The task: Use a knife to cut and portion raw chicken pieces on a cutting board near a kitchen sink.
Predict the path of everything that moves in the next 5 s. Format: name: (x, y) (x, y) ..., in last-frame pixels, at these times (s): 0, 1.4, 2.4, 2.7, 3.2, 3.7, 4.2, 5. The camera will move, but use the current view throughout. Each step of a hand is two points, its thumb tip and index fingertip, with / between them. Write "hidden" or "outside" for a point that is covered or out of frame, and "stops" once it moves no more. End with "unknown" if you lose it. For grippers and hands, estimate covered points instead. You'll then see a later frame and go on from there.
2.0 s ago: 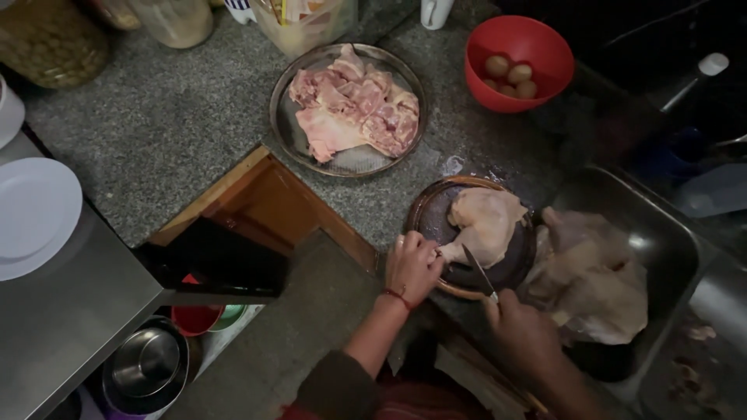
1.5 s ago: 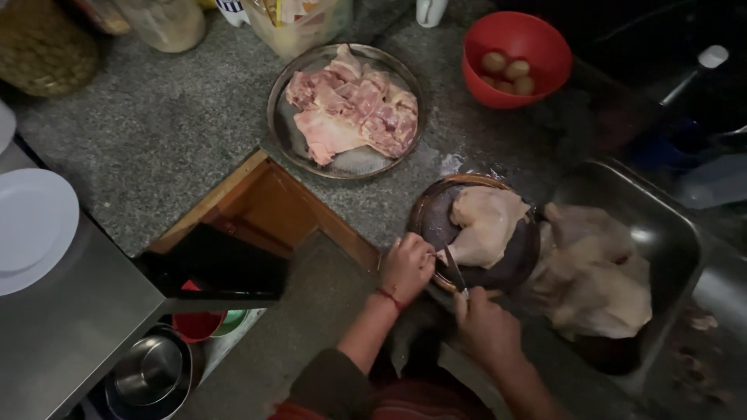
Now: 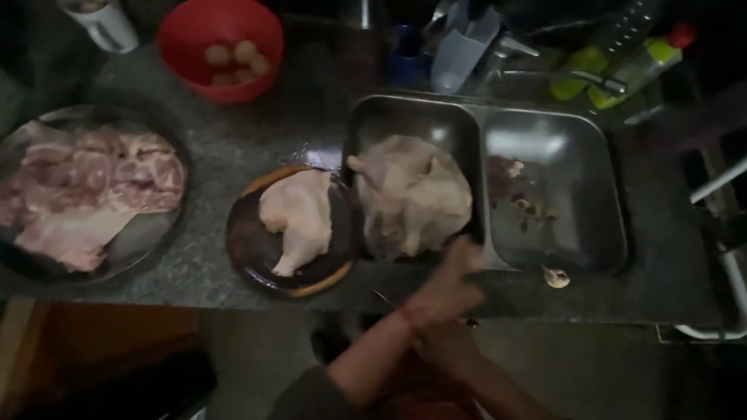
small kitchen knife: (394, 308) (438, 272) (438, 262) (423, 240) (304, 238) (274, 240) (279, 232) (381, 258)
raw chicken leg quarter: (299, 217) (301, 199) (300, 199) (311, 218) (307, 219) (307, 217) (308, 213) (313, 214)
left hand: (473, 296)/(464, 243) (326, 229)/(301, 204) (312, 217)/(290, 193) (278, 227)/(276, 220) (282, 252)/(247, 228) (280, 251)/(250, 233) (279, 247)/(250, 228) (280, 229)/(253, 219)
right hand: (412, 335)/(418, 320) (451, 289)/(456, 284) (446, 280)/(452, 277) (429, 254)/(433, 253) (323, 255)/(314, 232) (286, 251)/(274, 234) (302, 255)/(290, 236) (391, 290)/(386, 263)

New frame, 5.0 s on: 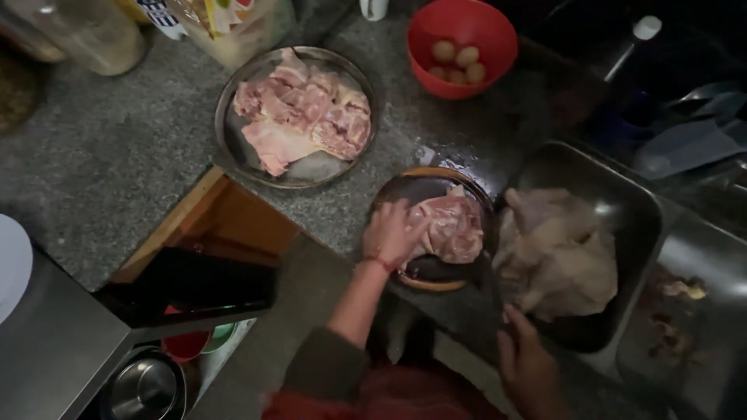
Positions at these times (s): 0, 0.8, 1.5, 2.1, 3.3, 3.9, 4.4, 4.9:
small kitchen knife: (503, 303) (553, 279) (461, 269) (448, 264) (475, 256) (477, 251) (464, 254) (465, 280)
raw chicken leg quarter: (449, 226) (436, 227) (472, 241) (462, 238) (457, 245) (452, 244) (449, 239) (448, 237)
left hand: (426, 226)/(407, 206) (462, 257)/(451, 248) (442, 265)/(433, 231) (433, 262)/(424, 229) (441, 222)/(425, 221) (434, 244)/(430, 233) (423, 242)/(415, 226) (423, 230)/(409, 214)
right hand: (497, 339)/(505, 311) (558, 308)/(564, 287) (475, 293)/(474, 275) (455, 285)/(457, 264) (479, 283)/(483, 259) (480, 278)/(486, 256) (470, 279)/(477, 257) (477, 314)/(473, 286)

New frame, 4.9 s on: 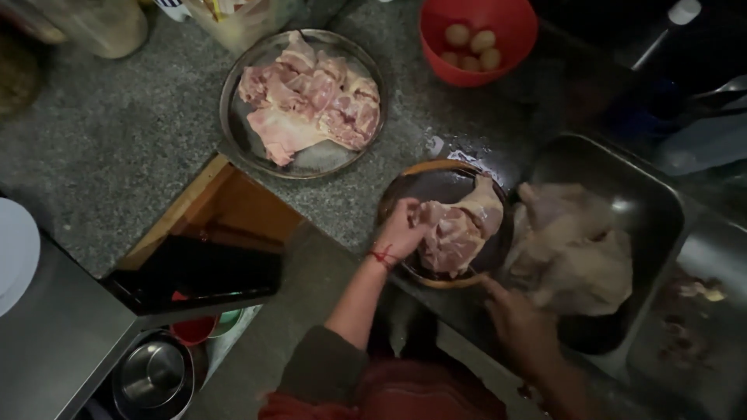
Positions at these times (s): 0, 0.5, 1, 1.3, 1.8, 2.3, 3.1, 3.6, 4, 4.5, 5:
small kitchen knife: (476, 275) (471, 276) (472, 285) (468, 296) (463, 302) (459, 303) (457, 307) (460, 313) (580, 346) outside hidden
raw chicken leg quarter: (460, 230) (459, 231) (458, 232) (462, 235) (460, 236) (457, 236) (455, 237) (457, 237) (456, 238) (449, 235) (454, 244)
left hand: (434, 222)/(420, 205) (435, 232)/(420, 209) (434, 237)/(424, 212) (438, 242)/(431, 221) (435, 243)/(429, 219) (435, 243)/(427, 217) (432, 244)/(427, 220) (433, 245)/(428, 218) (432, 248)/(432, 225) (437, 241)/(420, 221) (434, 245)/(437, 238)
right hand: (488, 311)/(484, 281) (485, 315)/(478, 285) (492, 314)/(487, 291) (487, 321)/(479, 302) (482, 326)/(473, 310) (477, 325)/(468, 312) (473, 329)/(466, 312) (484, 330)/(467, 320) (612, 377)/(590, 351) outside (660, 334)/(661, 314)

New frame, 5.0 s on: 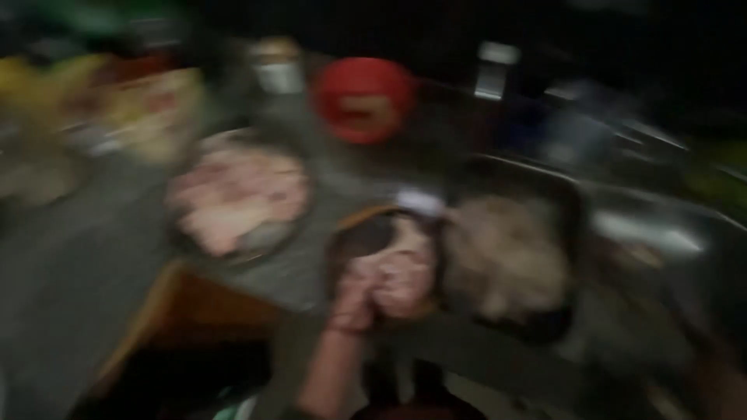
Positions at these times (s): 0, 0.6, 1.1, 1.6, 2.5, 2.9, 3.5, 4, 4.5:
small kitchen knife: hidden hidden (619, 304) (650, 342) (557, 272) (484, 281) (408, 283) (398, 292) (394, 288)
raw chicken leg quarter: (399, 271) (243, 172) stops
raw chicken leg quarter: (519, 268) (519, 268) (519, 268) (516, 270) (384, 234) (386, 240) (386, 234) stops
left hand: (379, 277)/(381, 270) (226, 187)/(221, 188) (319, 214)/(312, 200) (508, 302)/(485, 278) (366, 275)/(372, 251) (355, 301)/(345, 282) (369, 294)/(359, 289) (362, 290)/(357, 292) (362, 291)/(359, 291)
right hand: (601, 298)/(598, 279) (535, 256)/(533, 238) (627, 336)/(642, 315) (658, 376)/(668, 357) (575, 302)/(575, 282) (500, 304)/(497, 281) (421, 302)/(426, 297) (410, 304)/(421, 307) (401, 304)/(413, 302)

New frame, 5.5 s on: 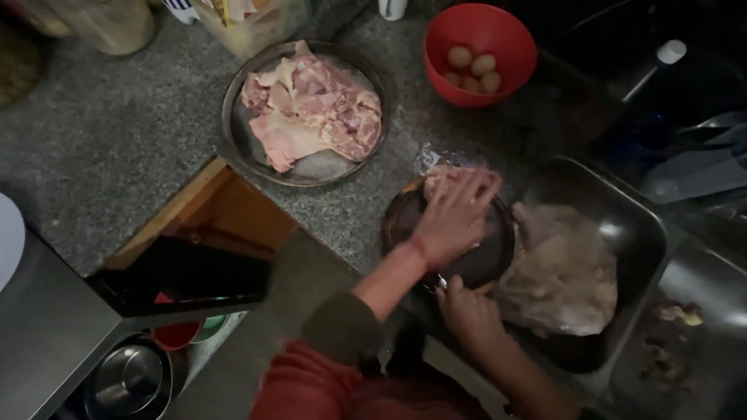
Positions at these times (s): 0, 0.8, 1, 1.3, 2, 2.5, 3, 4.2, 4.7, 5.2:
small kitchen knife: (441, 281) (433, 275) (454, 269) (511, 284) (508, 271) (450, 259) (438, 260) (450, 270) (452, 274) (439, 268)
raw chicken leg quarter: (461, 190) (459, 213) (459, 216) (459, 214) (485, 241) (478, 241) stops
left hand: (508, 211)/(509, 160) (419, 270)/(412, 252) (416, 271)/(412, 253) (434, 259)/(430, 251) (431, 258)/(423, 249) (420, 264)/(415, 258) (420, 264)/(415, 255) (422, 261)/(419, 257) (421, 263)/(417, 258) (420, 268)/(421, 260)
right hand: (439, 298)/(456, 299) (434, 293)/(449, 295) (459, 287)/(471, 292) (518, 304)/(515, 318) (515, 297)/(513, 292) (465, 276)/(467, 274) (444, 273)/(457, 275) (457, 287)/(473, 287) (458, 286)/(472, 285) (448, 288)/(463, 286)

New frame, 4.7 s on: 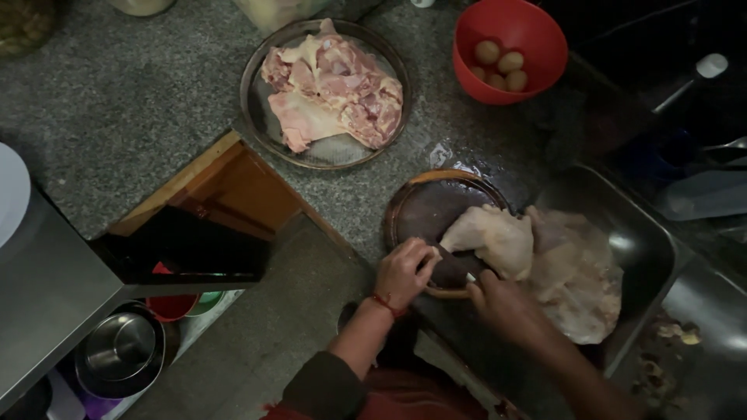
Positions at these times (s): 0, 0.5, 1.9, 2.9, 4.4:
small kitchen knife: (462, 271) (448, 264) (444, 272) (443, 262) (438, 252)
raw chicken leg quarter: (493, 237) (496, 238) (517, 244) (496, 235) (486, 229)
left hand: (434, 258)/(430, 252) (432, 262)/(434, 255) (526, 209)/(523, 147) (433, 253)/(430, 244) (421, 246)/(413, 242)
right hand: (467, 283)/(481, 284) (455, 285)/(471, 283) (446, 277)/(458, 277) (443, 275)/(461, 275) (443, 267)/(460, 260)

